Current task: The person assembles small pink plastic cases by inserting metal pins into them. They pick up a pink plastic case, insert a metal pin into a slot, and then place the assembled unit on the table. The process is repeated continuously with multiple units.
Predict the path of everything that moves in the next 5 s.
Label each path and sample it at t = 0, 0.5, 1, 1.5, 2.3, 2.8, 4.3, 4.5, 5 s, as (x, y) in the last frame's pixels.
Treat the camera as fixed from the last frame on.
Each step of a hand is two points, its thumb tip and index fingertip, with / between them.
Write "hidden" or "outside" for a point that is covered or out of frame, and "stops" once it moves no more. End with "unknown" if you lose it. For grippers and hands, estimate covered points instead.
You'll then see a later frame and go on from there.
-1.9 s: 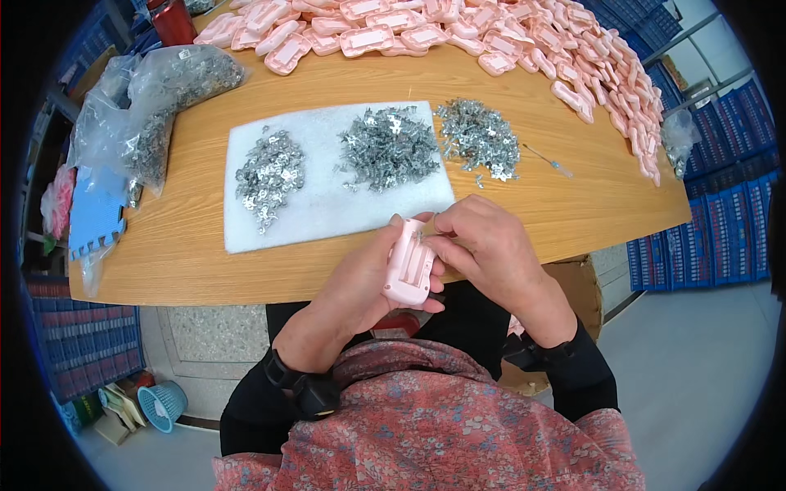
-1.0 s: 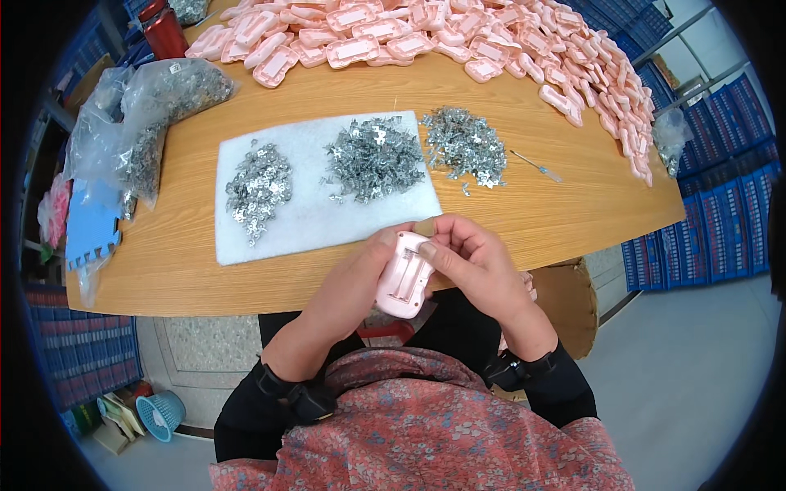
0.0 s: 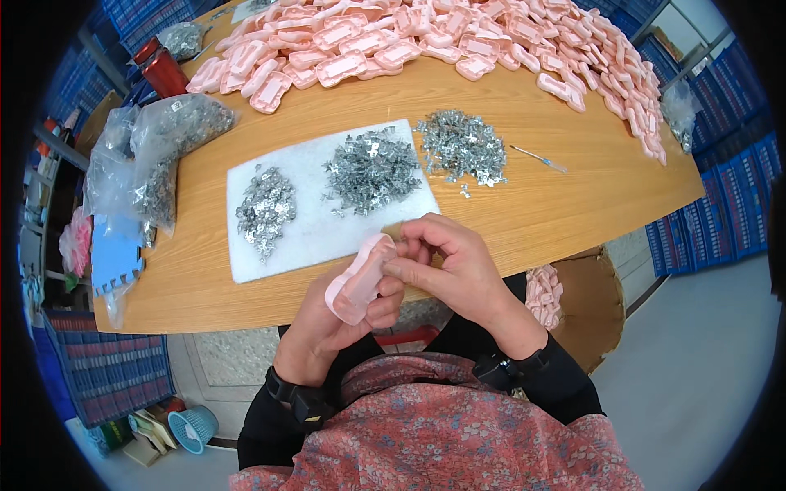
pink plastic case: (360, 279) (363, 281) (365, 265) (382, 258) (316, 301) (293, 277) (312, 247) (320, 244) (342, 271)
left hand: (364, 250)/(399, 245) (364, 250)/(399, 248) (364, 235)/(390, 241) (371, 237)/(394, 223) (312, 289)/(338, 258) (297, 263)/(304, 236) (333, 246)/(325, 208) (345, 250)/(335, 211) (315, 234)/(358, 229)
right hand: (394, 266)/(396, 239) (393, 260)/(392, 250) (389, 263)/(389, 235) (379, 298)/(399, 232) (364, 206)/(355, 190) (334, 205)/(324, 191) (353, 243)/(349, 215) (360, 247)/(357, 220) (344, 244)/(342, 219)

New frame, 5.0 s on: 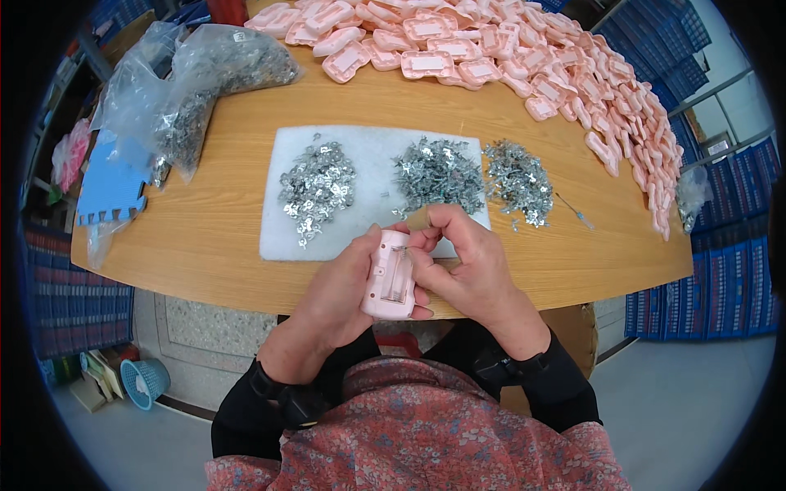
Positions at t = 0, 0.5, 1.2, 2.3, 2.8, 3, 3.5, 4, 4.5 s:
pink plastic case: (391, 275) (395, 278) (419, 293) (374, 305) (335, 321) (328, 309) (307, 285) (316, 271) (368, 285)
small metal contact pin: hidden hidden hidden hidden hidden hidden hidden (374, 229) (380, 260)
left hand: (373, 229)/(416, 236) (381, 232)/(419, 243) (412, 273)/(420, 243) (384, 281)/(422, 279) (324, 299)/(357, 272) (316, 287)/(338, 256) (320, 273)/(332, 239) (321, 252)/(340, 229) (338, 241)/(389, 256)
right hand: (412, 251)/(418, 226) (421, 254)/(417, 231) (435, 262)/(435, 238) (430, 268)/(430, 257) (359, 208)/(353, 196) (363, 205)/(363, 193) (390, 229)/(379, 216) (384, 234)/(390, 219) (395, 269)/(400, 249)

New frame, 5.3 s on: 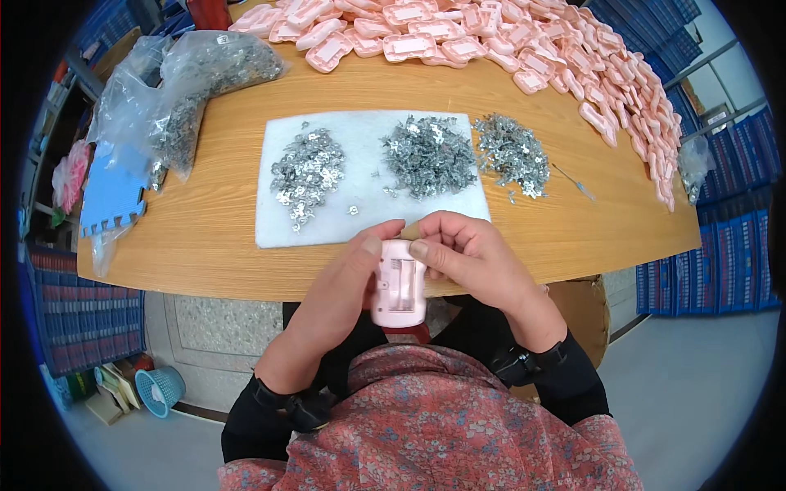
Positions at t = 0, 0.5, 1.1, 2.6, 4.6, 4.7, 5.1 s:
pink plastic case: (398, 284) (405, 295) (382, 303) hidden hidden hidden hidden
pink plastic case: hidden hidden hidden (308, 38) (450, 253) (452, 252) (463, 260)
small metal contact pin: hidden hidden hidden hidden (499, 218) (497, 219) (484, 226)
left hand: (369, 233)/(390, 222) (401, 271)/(409, 257) (400, 272)/(422, 294) (307, 48)/(297, 35) (466, 230)/(463, 214) (470, 231)/(467, 214) (474, 226)/(478, 230)
right hand: (414, 249)/(411, 244) (431, 253)/(427, 247) (418, 283)/(420, 274) (590, 310)/(592, 307) (504, 218)/(506, 219) (503, 221)/(506, 222) (492, 232)/(503, 228)

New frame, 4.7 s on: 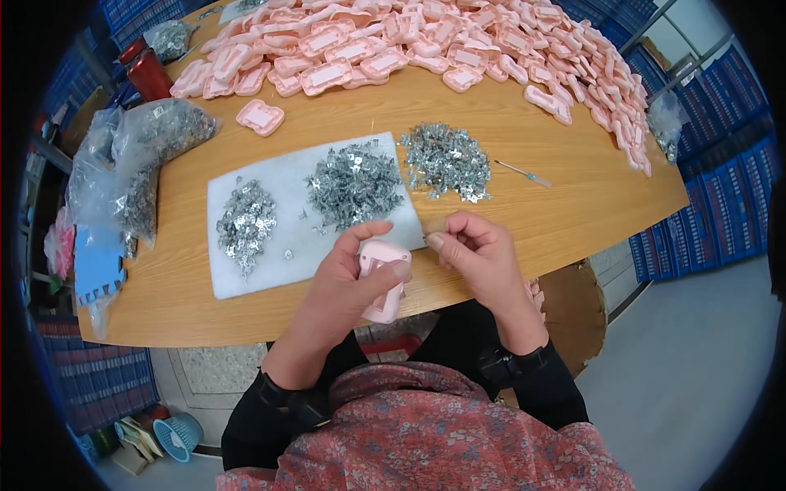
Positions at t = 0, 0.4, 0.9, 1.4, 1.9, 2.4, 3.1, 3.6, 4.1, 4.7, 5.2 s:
pink plastic case: (383, 280) (396, 285) (400, 292) (394, 295) (380, 256) (407, 286) (396, 282) (389, 280) (404, 296) (357, 289) (352, 287)
small metal contact pin: (426, 237) (410, 248) (412, 254) (421, 262) (419, 288) (435, 310) (407, 259) hidden hidden hidden hidden
left hand: (395, 257)/(395, 238) (399, 250)/(408, 253) (400, 250)/(411, 257) (411, 269)/(408, 262) (376, 240)/(368, 200) (404, 261)/(406, 229) (380, 250)/(412, 243) (368, 248)/(398, 240) (389, 272)/(400, 248) (357, 261)/(396, 260) (354, 265)/(391, 260)
right hand: (432, 239)/(437, 238) (418, 253)/(430, 247) (419, 259)/(430, 248) (431, 266)/(436, 256) (427, 288)/(427, 283) (451, 308)/(448, 296) (416, 269)/(426, 263) (420, 275)/(421, 257) (418, 274)/(419, 263) (413, 279)/(414, 258) (402, 283)/(405, 269)

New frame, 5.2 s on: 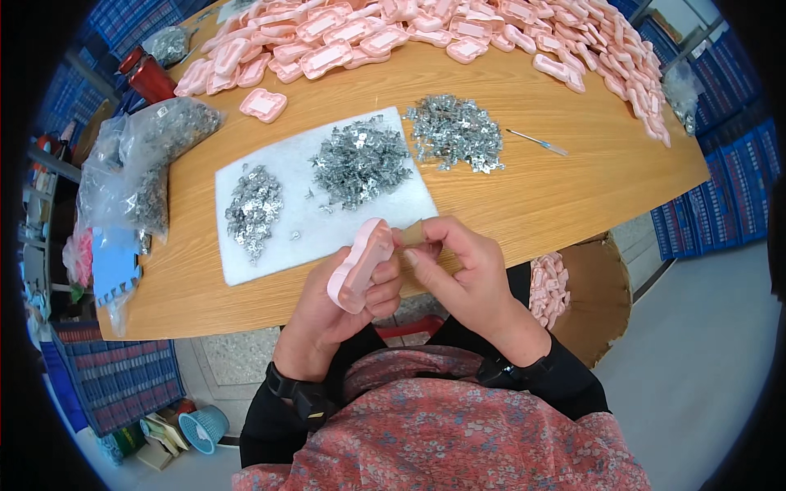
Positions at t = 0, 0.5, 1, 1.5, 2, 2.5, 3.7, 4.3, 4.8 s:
pink plastic case: (360, 265) (366, 266) (390, 239) (344, 305) (275, 276) (300, 268) (342, 282) (359, 291) (312, 297)
left hand: (361, 242)/(399, 236) (374, 237)/(404, 241) (369, 231)/(385, 211) (336, 287)/(363, 255) (243, 254)/(289, 231) (267, 243)/(312, 224) (311, 251)/(344, 225) (347, 272)/(350, 246) (306, 270)/(346, 263)
right hand: (410, 258)/(413, 244) (411, 282)/(408, 267) (396, 285)/(411, 234) (357, 289)/(337, 261) (321, 189)/(307, 177) (314, 243)/(304, 213) (339, 253)/(344, 245) (355, 258)/(360, 249) (344, 278)/(342, 252)

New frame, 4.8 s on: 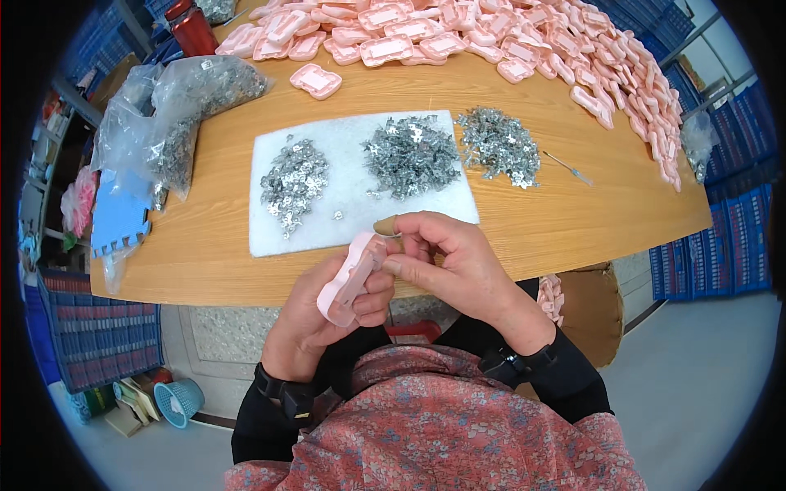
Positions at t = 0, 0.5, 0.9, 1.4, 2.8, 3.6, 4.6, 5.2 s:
pink plastic case: (351, 279) (353, 302) (313, 306) (315, 260) (366, 269) (382, 269) (356, 282) (404, 286)
small metal contact pin: (338, 215) (338, 215) (338, 215) (349, 243) (364, 240) hidden hidden hidden
left hand: (350, 251)/(392, 250) (346, 275)/(383, 256) (294, 291)/(318, 264) (330, 246)/(326, 214) (337, 212)/(390, 235) (363, 231)/(383, 217) (361, 258)/(388, 267) (405, 257)/(447, 266)
right hand: (391, 263)/(391, 238) (402, 237)/(401, 224) (352, 217)/(348, 207) (363, 241)/(365, 231) (379, 249)/(378, 229) (396, 236)/(393, 228) (387, 261)/(388, 242) (441, 268)/(428, 248)

